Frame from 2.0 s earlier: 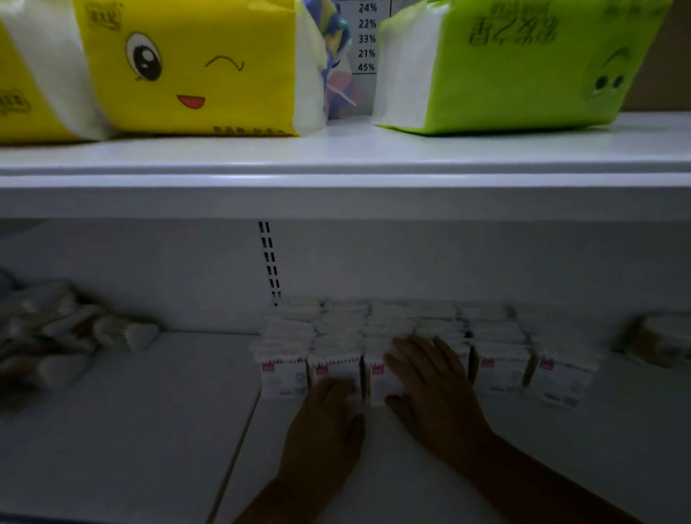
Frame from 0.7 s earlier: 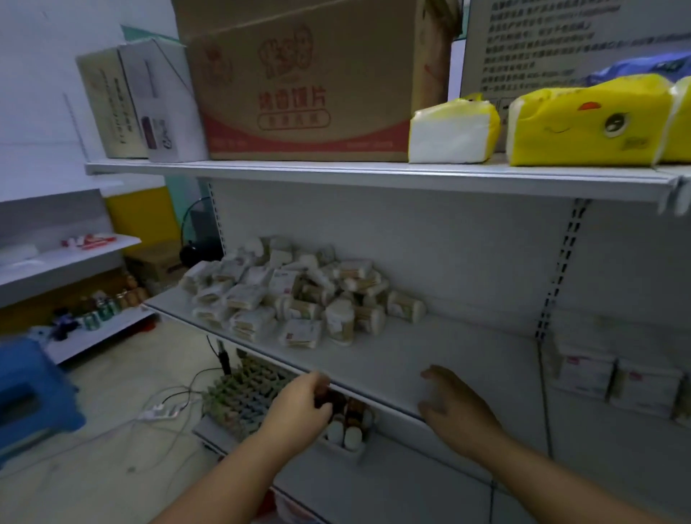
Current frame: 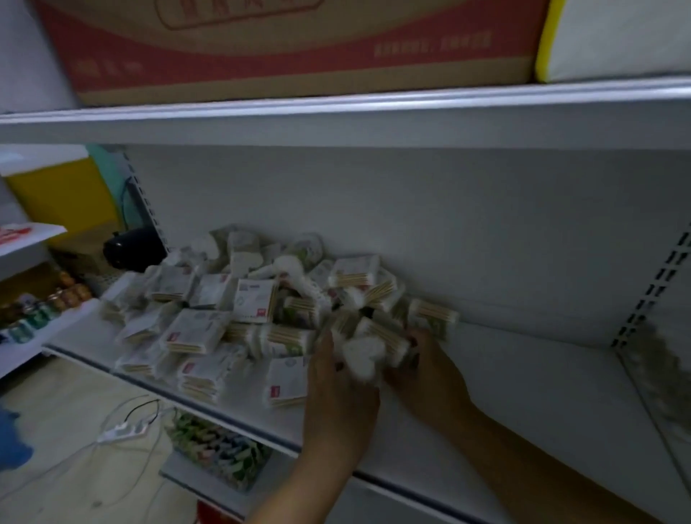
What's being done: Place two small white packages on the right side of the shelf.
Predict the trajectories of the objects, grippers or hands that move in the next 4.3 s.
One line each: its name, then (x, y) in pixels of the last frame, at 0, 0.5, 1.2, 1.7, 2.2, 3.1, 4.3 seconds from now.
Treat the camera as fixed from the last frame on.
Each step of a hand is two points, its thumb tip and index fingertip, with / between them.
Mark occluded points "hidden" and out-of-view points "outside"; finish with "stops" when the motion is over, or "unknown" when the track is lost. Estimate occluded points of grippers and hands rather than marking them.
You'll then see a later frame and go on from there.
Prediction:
heart-shaped cotton swab tub: (357, 349) (404, 392) outside hidden hidden outside outside
heart-shaped cotton swab tub: (387, 340) (407, 337) outside hidden hidden hidden hidden
left hand: (372, 370)/(333, 322) (399, 403)/(408, 356) outside unknown
right hand: (380, 357)/(397, 332) (426, 344)/(430, 334) outside unknown

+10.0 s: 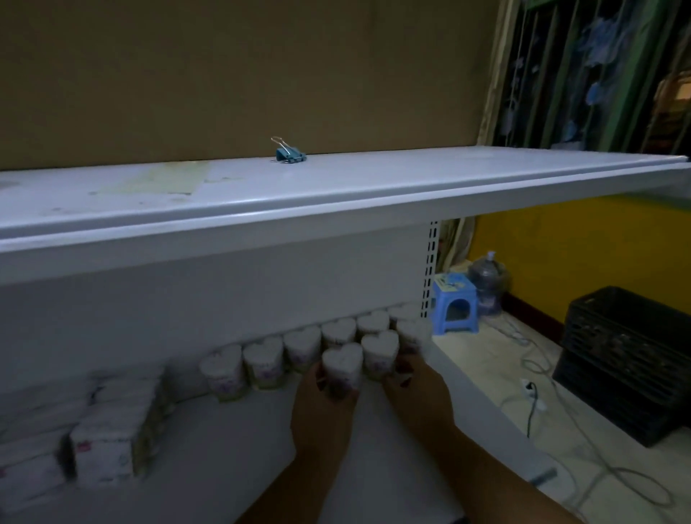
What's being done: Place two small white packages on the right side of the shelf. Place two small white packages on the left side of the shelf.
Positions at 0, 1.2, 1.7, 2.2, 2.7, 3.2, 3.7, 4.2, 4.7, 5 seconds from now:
heart-shaped cotton swab tub: (380, 353) hidden hidden hidden hidden hidden hidden (349, 369) stops
flat white cotton swab packet: hidden hidden hidden hidden hidden hidden hidden outside outside (3, 516)
left hand: (362, 376)/(341, 356) outside unknown
right hand: (383, 375)/(391, 365) outside unknown

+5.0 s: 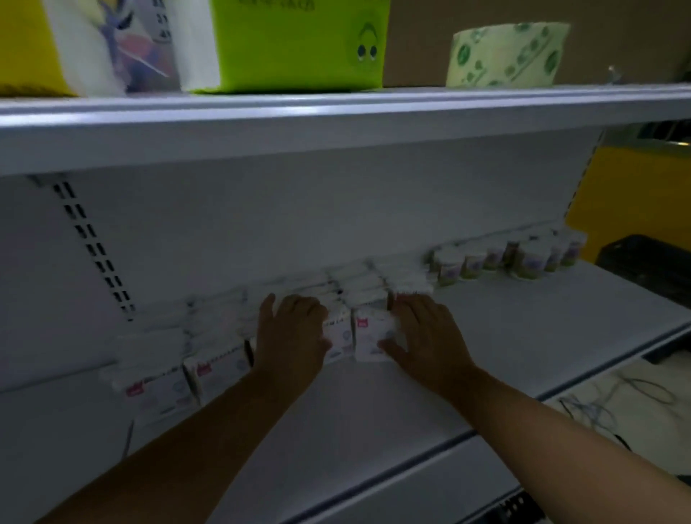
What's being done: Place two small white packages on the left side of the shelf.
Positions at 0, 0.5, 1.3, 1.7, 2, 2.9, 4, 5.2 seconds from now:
flat white cotton swab packet: (336, 333) (332, 334) hidden hidden hidden hidden (317, 335) (317, 335)
flat white cotton swab packet: (375, 334) (366, 323) hidden hidden hidden hidden (369, 311) (369, 311)
flat white cotton swab packet: hidden hidden hidden hidden hidden hidden outside (413, 349)
flat white cotton swab packet: outside outside outside outside outside outside outside (425, 309)
left hand: (328, 335)/(324, 305) (323, 343)/(315, 291) outside outside unknown
right hand: (386, 345)/(397, 312) (394, 341)/(387, 311) outside outside outside outside outside (431, 312)/(440, 294)

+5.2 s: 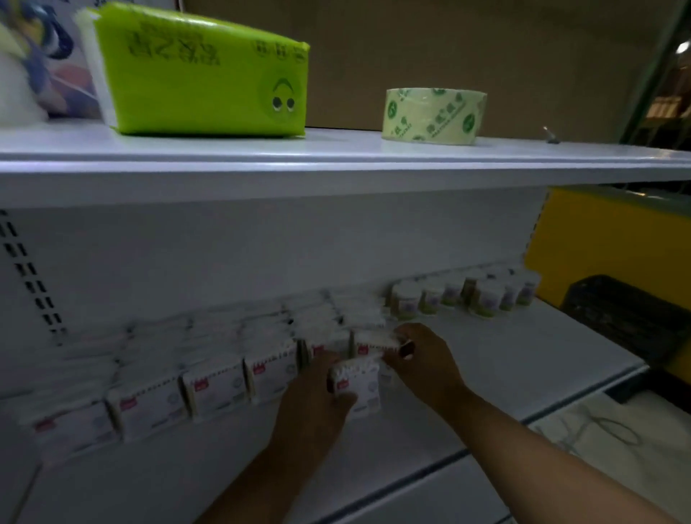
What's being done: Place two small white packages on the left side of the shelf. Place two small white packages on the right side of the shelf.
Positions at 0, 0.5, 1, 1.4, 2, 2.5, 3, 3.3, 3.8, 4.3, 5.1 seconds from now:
flat white cotton swab packet: (356, 387) (337, 377) (113, 465) (78, 438) hidden hidden hidden hidden (84, 438) stops
heart-shaped cotton swab tub: outside outside outside outside outside outside hidden hidden hidden outside (463, 341)
heart-shaped cotton swab tub: outside outside outside outside outside outside outside hidden hidden outside (500, 342)
left hand: (355, 388)/(339, 353) (331, 388)/(319, 356) (82, 503)/(47, 487) outside outside unknown
right hand: (381, 348)/(392, 328) (377, 315)/(383, 300) (112, 458)/(109, 416) (82, 455)/(119, 392) outside outside outside unknown

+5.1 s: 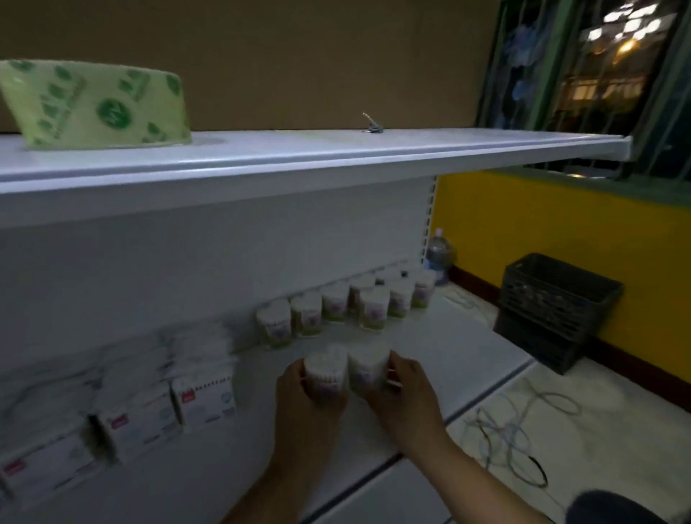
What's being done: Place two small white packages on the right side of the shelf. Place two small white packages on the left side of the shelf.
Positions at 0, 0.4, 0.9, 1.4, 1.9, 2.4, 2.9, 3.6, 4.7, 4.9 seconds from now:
heart-shaped cotton swab tub: (325, 373) (330, 324) (324, 323) hidden hidden hidden hidden hidden hidden hidden
heart-shaped cotton swab tub: (368, 367) (348, 316) (351, 313) hidden hidden hidden hidden hidden hidden hidden
left hand: (344, 380)/(330, 360) (345, 326)/(327, 309) (335, 338)/(304, 332) outside unknown
right hand: (355, 378)/(367, 353) (348, 331)/(357, 328) (352, 327)/(358, 340) outside/(64, 522) unknown

